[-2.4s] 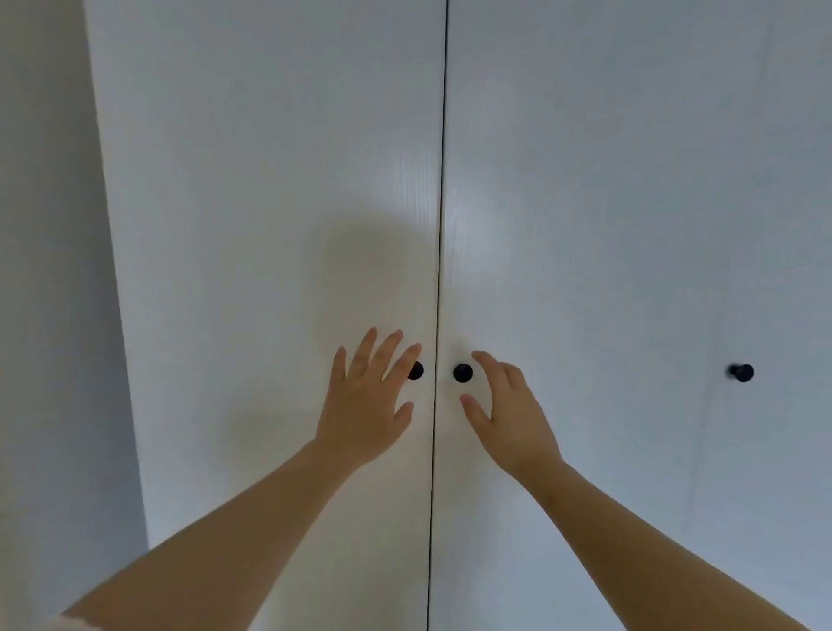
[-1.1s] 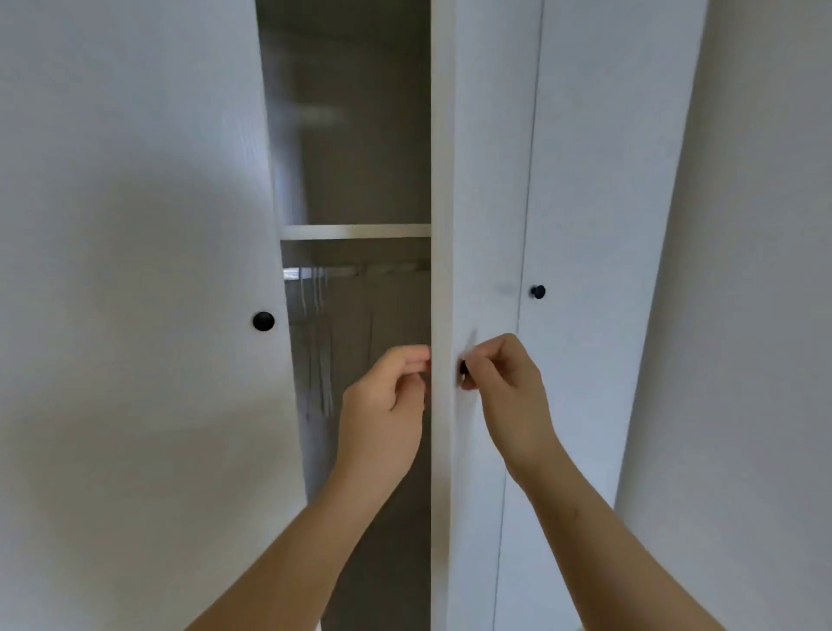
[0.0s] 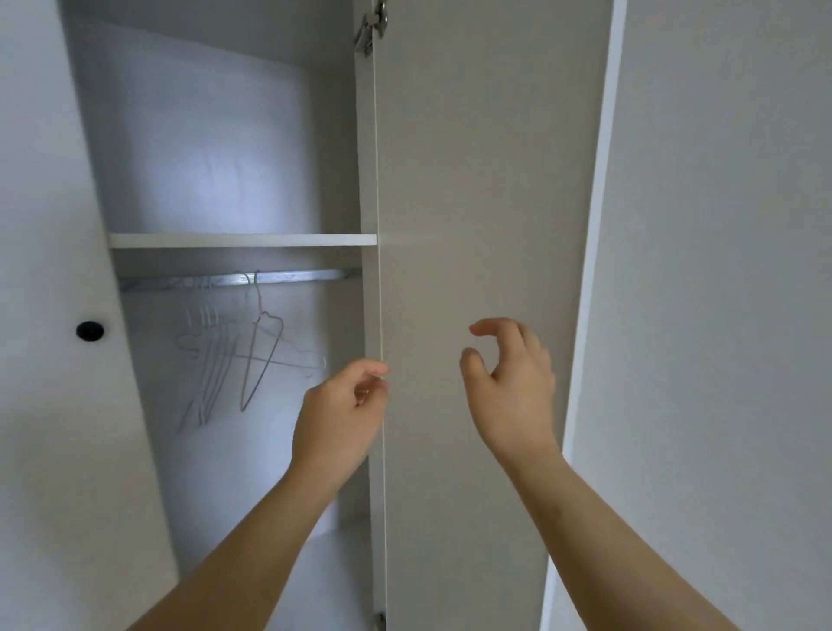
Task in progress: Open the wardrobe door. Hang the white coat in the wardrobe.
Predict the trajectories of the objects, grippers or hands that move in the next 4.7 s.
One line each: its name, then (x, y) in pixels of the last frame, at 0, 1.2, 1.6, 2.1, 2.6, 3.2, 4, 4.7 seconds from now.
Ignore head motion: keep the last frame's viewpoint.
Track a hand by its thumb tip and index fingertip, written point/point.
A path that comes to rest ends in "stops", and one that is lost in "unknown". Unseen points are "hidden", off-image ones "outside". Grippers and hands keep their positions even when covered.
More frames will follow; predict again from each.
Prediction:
white wardrobe door with black knob: (55, 364) outside outside hidden hidden hidden hidden hidden
left hand: (379, 380)/(396, 376) (81, 350)/(75, 337) outside unknown
right hand: (472, 348)/(468, 323) (159, 396)/(161, 375) (17, 463)/(19, 434) outside outside outside unknown

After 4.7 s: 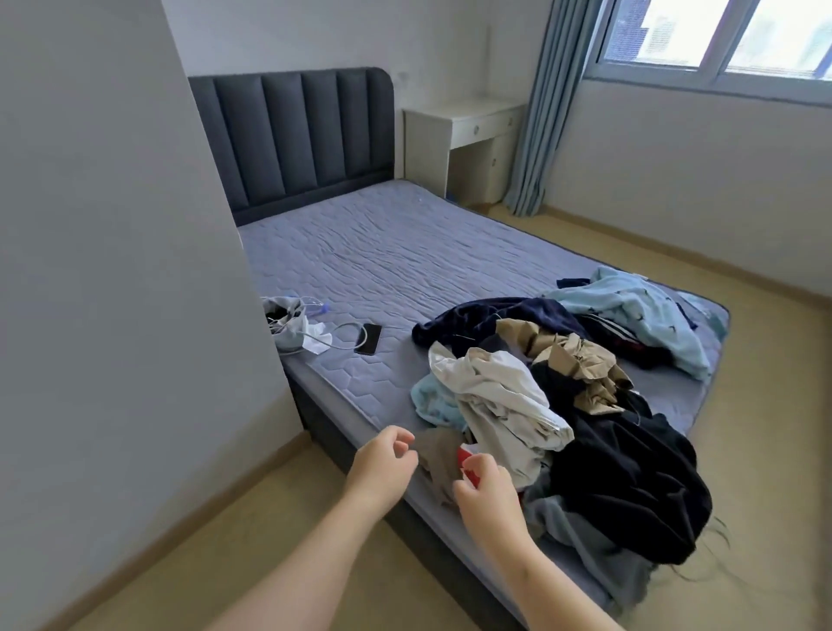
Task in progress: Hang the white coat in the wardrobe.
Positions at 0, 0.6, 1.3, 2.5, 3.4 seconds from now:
white coat with black lettering: (504, 406) (504, 406) (493, 391) (438, 359) (562, 125)
left hand: (410, 445)/(414, 436) (487, 386)/(489, 382) (480, 378)/(486, 379) (417, 245)/(433, 261) outside
right hand: (459, 475)/(460, 457) (532, 399)/(531, 390) (519, 381)/(520, 392) (434, 256)/(422, 251) outside

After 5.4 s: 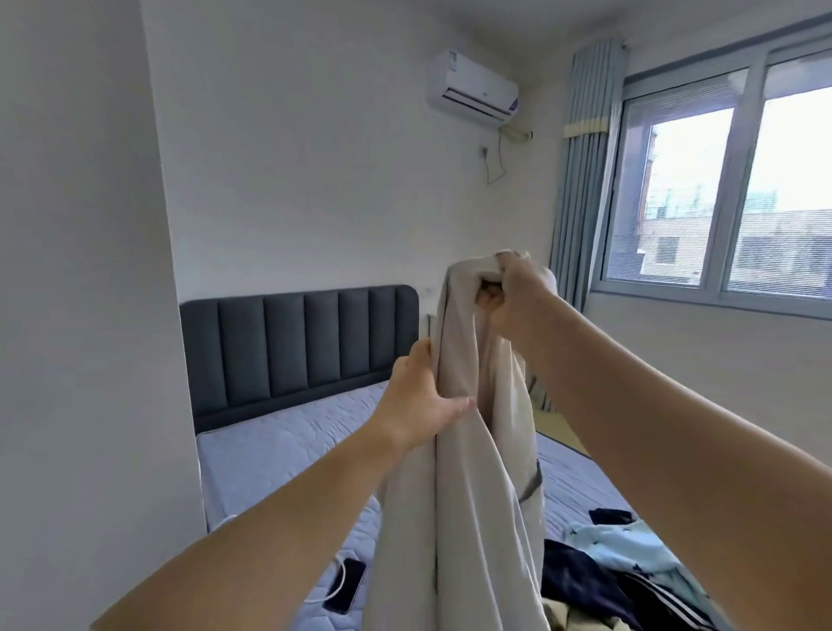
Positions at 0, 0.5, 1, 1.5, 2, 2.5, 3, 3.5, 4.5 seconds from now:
white coat with black lettering: (462, 481) (464, 451) (468, 607) (386, 596) outside hidden hidden hidden hidden
left hand: (477, 391)/(445, 349) (409, 354)/(406, 347) (429, 490)/(436, 492) (372, 454)/(370, 445) outside unknown
right hand: (491, 259)/(495, 262) (531, 260)/(528, 261) (489, 446)/(486, 443) (405, 458)/(407, 458) outside unknown

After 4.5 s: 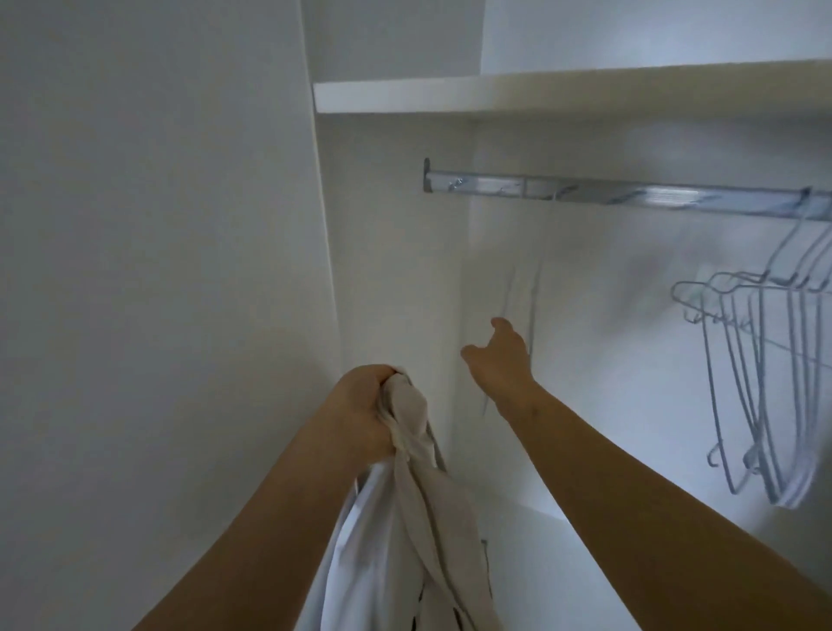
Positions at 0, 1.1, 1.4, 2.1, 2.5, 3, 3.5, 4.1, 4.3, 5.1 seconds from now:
white coat with black lettering: (406, 527) (455, 519) (469, 517) outside outside outside outside hidden outside outside
white wire hanger: (504, 310) (630, 301) (565, 334) (554, 607) outside outside outside outside outside outside
right hand: (466, 347)/(495, 314) (620, 314)/(611, 307) (563, 370)/(587, 390) outside outside outside outside outside outside outside

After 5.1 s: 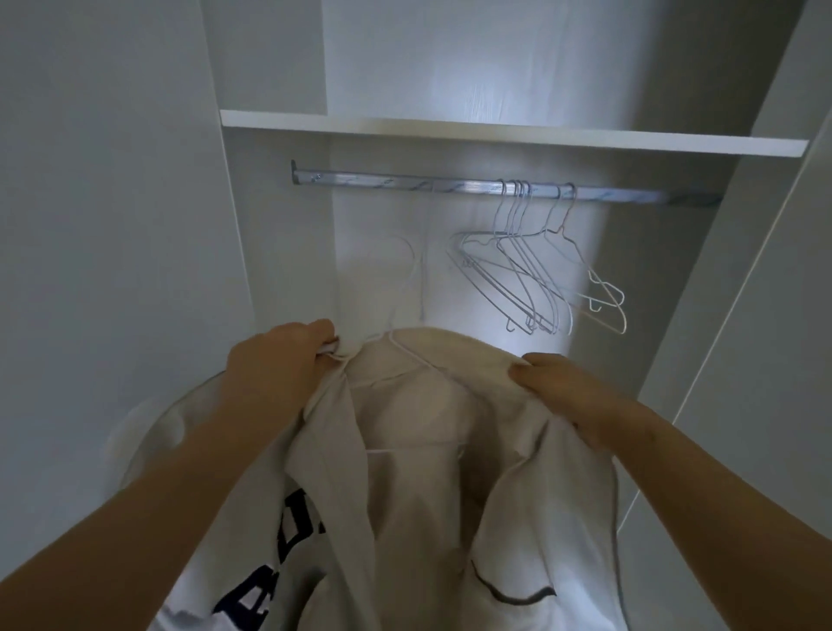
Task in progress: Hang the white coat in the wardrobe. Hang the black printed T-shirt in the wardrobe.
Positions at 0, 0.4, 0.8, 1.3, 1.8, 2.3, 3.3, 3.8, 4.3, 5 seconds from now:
white coat with black lettering: (403, 494) (417, 480) (429, 496) (450, 500) (421, 489) (387, 382) (339, 345) (323, 363) (323, 363) hidden
white wire hanger: (403, 397) (441, 384) (436, 414) (471, 410) (439, 393) (375, 280) (325, 251) (325, 251) hidden hidden
left hand: (327, 343)/(316, 353) (366, 351)/(371, 333) (414, 368)/(405, 364) (419, 379)/(414, 350) (397, 354)/(404, 336) (317, 260)/(320, 254) (293, 249)/(297, 243) (383, 415)/(390, 410) outside unknown
right hand: (505, 366)/(503, 384) (485, 354)/(489, 357) (475, 390)/(518, 414) (501, 391)/(546, 426) (474, 387)/(472, 412) (389, 282)/(384, 284) (315, 259)/(315, 264) (409, 434)/(404, 435) outside unknown

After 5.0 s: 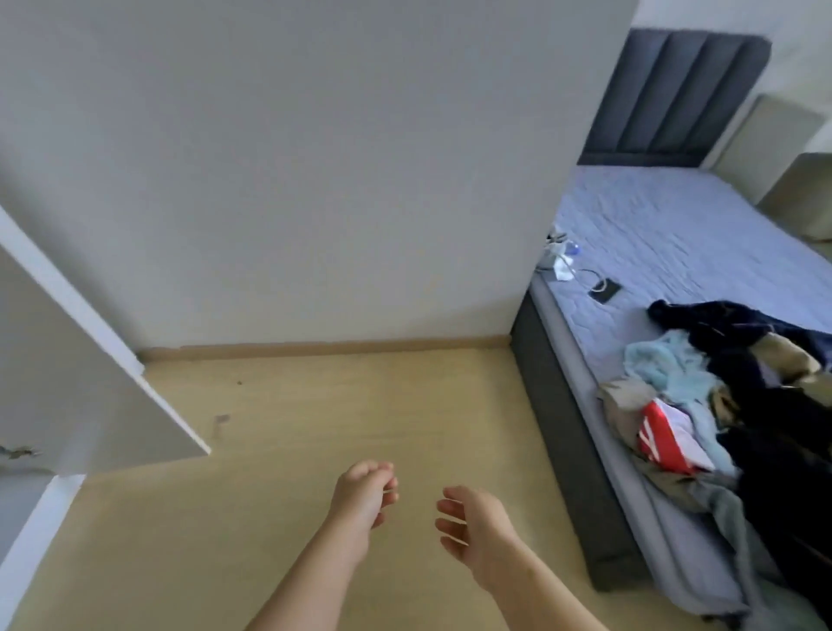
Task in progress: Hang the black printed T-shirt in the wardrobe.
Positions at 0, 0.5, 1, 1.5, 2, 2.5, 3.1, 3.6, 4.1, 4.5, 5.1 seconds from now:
black printed T-shirt: (786, 501) (786, 501) (786, 501) (786, 501) outside outside outside (826, 264) outside outside outside
left hand: (389, 470)/(395, 470) (637, 442)/(652, 445) (683, 346)/(695, 348) (725, 367)/(734, 370) (735, 419)/(748, 419) (783, 378)/(797, 369) outside outside outside outside outside
right hand: (445, 494)/(442, 496) (690, 500)/(692, 495) (732, 409)/(736, 401) (792, 436)/(783, 436) (830, 483)/outside outside outside outside outside outside outside

